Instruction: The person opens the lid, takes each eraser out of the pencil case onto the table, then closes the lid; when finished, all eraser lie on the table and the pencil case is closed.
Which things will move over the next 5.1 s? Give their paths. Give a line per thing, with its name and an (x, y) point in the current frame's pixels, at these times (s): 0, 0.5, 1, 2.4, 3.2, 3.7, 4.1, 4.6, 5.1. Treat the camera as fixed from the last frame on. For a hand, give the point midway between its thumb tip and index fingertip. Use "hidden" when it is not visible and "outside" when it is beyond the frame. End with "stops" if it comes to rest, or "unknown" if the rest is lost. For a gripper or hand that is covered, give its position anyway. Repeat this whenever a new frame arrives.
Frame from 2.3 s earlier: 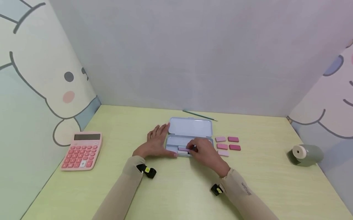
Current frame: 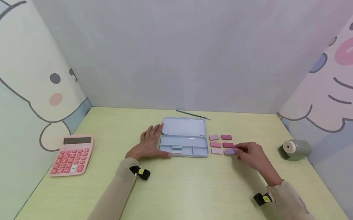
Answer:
right hand: (236, 151) (234, 154) (234, 154) (181, 149) (180, 150) (181, 150) (181, 151) (181, 151) (181, 148)

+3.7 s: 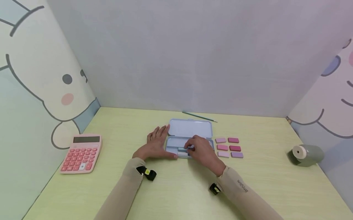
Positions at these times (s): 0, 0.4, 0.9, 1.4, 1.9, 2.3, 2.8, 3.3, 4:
light blue eraser: (183, 149) (183, 149) (184, 149) (184, 148) (198, 149) (210, 152) (223, 164) stops
right hand: (187, 152) (187, 152) (187, 153) (187, 150) (202, 152) (216, 156) (228, 166) stops

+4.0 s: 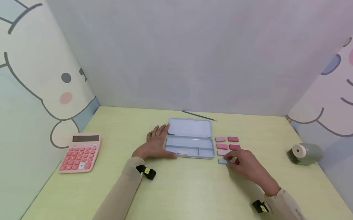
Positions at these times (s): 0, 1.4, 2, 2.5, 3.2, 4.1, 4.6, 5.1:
whitish eraser: (183, 152) (182, 152) (181, 151) (183, 149) (203, 150) (237, 157) (236, 160) (238, 163)
right hand: (227, 165) (180, 153) (179, 153) (182, 151) (205, 150) (236, 158) (238, 160) (238, 163)

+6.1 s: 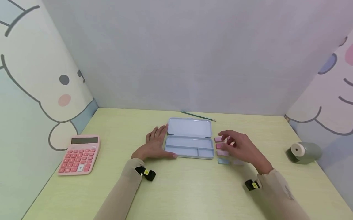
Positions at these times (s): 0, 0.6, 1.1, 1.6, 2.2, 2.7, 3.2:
light blue pencil case: (189, 139) (189, 139) (189, 138) (189, 138) (190, 142) (190, 145) (190, 146)
right hand: (222, 142) (211, 124) (211, 121) (214, 120) (216, 133) (213, 149) (212, 155)

